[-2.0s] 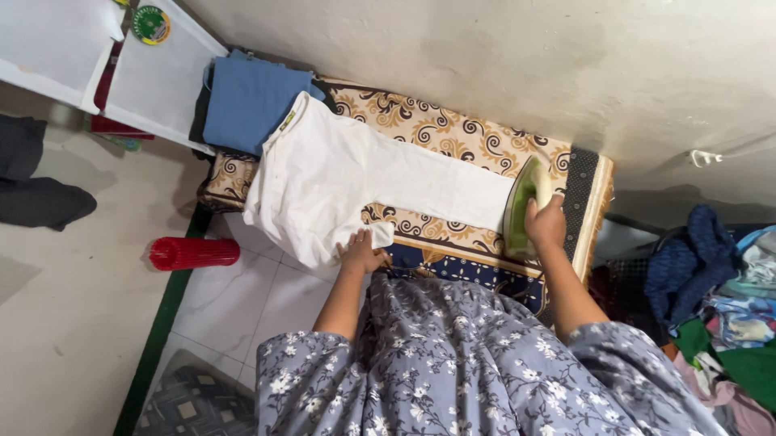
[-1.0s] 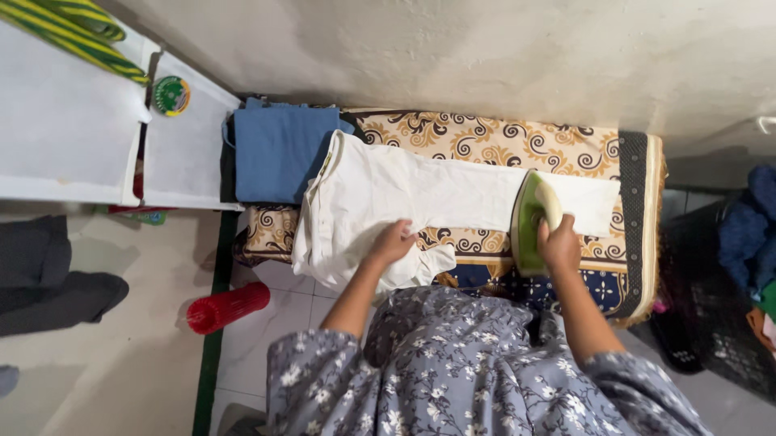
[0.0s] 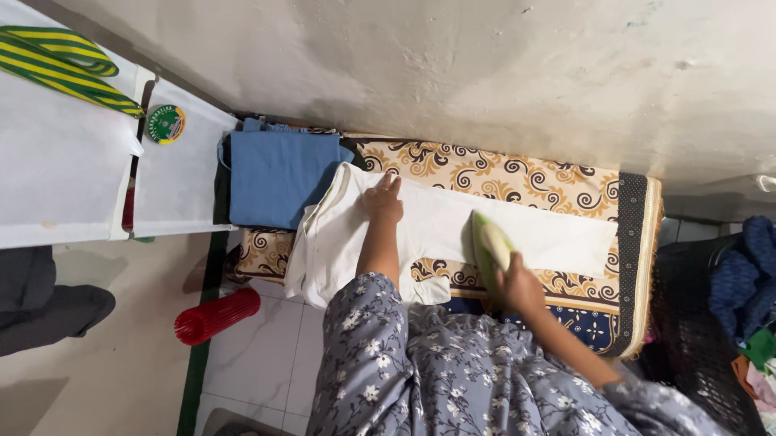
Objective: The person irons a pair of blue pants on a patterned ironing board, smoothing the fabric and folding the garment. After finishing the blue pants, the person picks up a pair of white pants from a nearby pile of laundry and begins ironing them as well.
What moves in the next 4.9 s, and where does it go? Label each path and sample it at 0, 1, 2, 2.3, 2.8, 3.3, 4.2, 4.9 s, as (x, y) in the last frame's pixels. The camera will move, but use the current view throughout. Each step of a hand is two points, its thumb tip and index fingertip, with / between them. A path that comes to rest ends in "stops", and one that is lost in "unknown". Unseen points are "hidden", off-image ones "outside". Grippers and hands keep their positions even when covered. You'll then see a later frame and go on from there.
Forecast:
green and cream iron: (491, 252) (465, 230) (449, 257) (432, 225) (424, 248) (422, 247) (438, 247) (457, 238)
left hand: (401, 202)/(397, 177) (391, 258)/(376, 226) (388, 259)/(377, 225) (388, 260)/(376, 227) (387, 264)/(376, 228) (388, 262)/(376, 227) (410, 249)/(393, 221) unknown
right hand: (497, 265)/(514, 256) (469, 235)/(485, 227) (455, 269)/(468, 256) (438, 229)/(451, 219) (431, 257)/(443, 244) (428, 256)/(440, 241) (447, 258)/(459, 244) (464, 245)/(479, 236)

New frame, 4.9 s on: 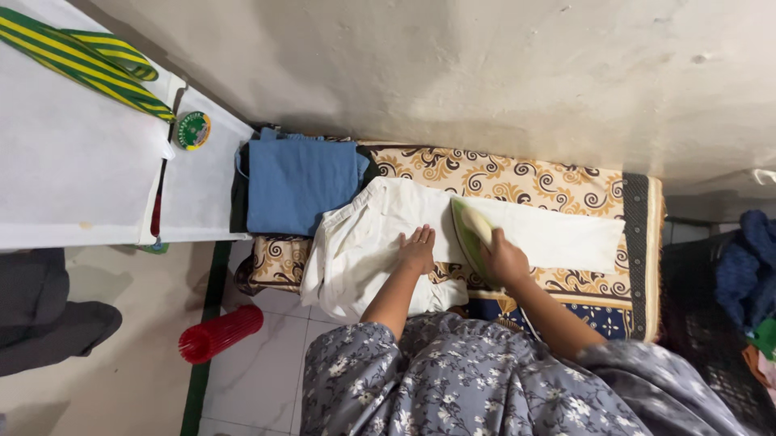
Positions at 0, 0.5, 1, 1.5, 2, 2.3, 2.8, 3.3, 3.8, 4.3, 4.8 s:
green and cream iron: (474, 239) (503, 249) (528, 237) (567, 237) (593, 242) (602, 260) (616, 254) (611, 263) (593, 272) (573, 261) (558, 231)
right hand: (481, 245)/(495, 237) (505, 255)/(521, 248) (535, 236)/(553, 231) (575, 238)/(595, 241) (601, 240)/(622, 246) (609, 257)/(632, 263) (623, 251)/(647, 256) (619, 261)/(640, 264) (600, 275)/(619, 275) (579, 265)/(597, 260) (561, 231)/(580, 230)

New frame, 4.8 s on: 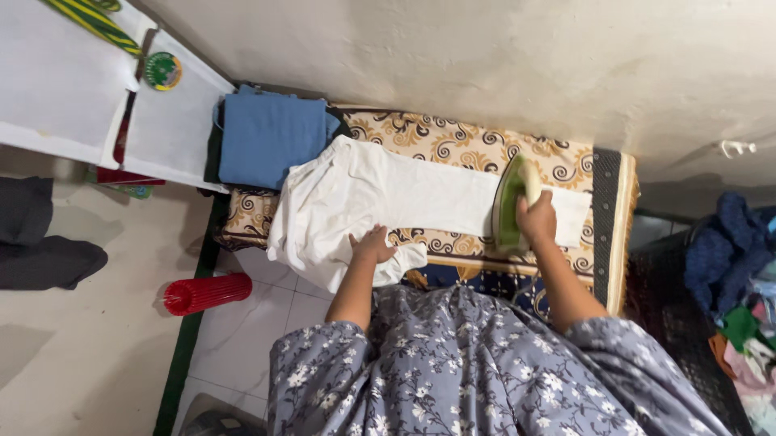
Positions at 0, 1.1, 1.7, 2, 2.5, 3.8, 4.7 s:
green and cream iron: (517, 202) (454, 199) (437, 212) (435, 191) (425, 201) (396, 210) (388, 186)
left hand: (395, 250)/(383, 226) (387, 249)/(378, 225) (366, 234)/(354, 216) (366, 238)/(346, 220) (366, 241)/(347, 223) (360, 243)/(346, 221) (360, 244)/(347, 221)
right hand: (519, 202)/(538, 201) (456, 197)/(473, 194) (441, 216)/(456, 210) (438, 196)/(455, 189) (429, 204)/(444, 196) (402, 212)/(414, 199) (391, 189)/(406, 179)

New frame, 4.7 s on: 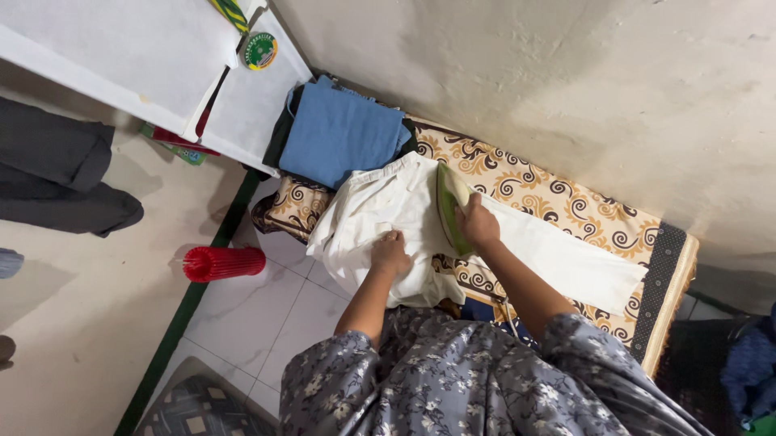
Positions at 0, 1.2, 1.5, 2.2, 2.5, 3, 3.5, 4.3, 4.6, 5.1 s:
green and cream iron: (453, 207) (506, 263) (511, 259) (502, 254) (549, 240) (647, 298) (604, 304) (574, 264) (523, 280) (501, 245)
left hand: (409, 257)/(398, 231) (439, 174)/(442, 160) (431, 170)/(431, 164) (440, 254)/(438, 226) (438, 260)/(442, 230) (433, 274)/(417, 243) (428, 276)/(411, 249) (423, 266)/(398, 251) (421, 266)/(397, 251) (417, 267)/(398, 253)
right hand: (456, 211)/(472, 204) (511, 285)/(526, 276) (514, 283)/(528, 271) (507, 266)/(522, 258) (555, 248)/(574, 247) (652, 300)/(678, 308) (611, 308)/(632, 310) (580, 266)/(599, 269) (531, 285)/(549, 280) (504, 249)/(520, 244)

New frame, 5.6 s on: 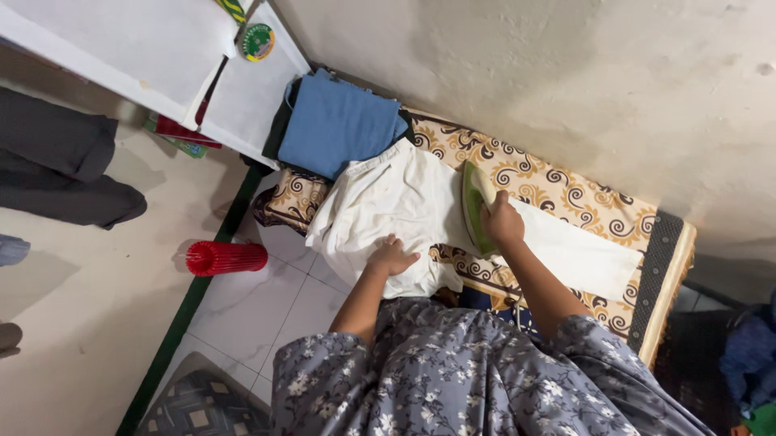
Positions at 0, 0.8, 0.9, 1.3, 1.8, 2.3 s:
green and cream iron: (479, 206) (453, 206) (452, 229) (453, 203) (526, 232) (569, 271)
right hand: (483, 208)/(499, 201) (456, 210)/(472, 201) (457, 233)/(471, 223) (459, 206)/(472, 197) (531, 233)/(547, 231) (576, 277)/(596, 275)

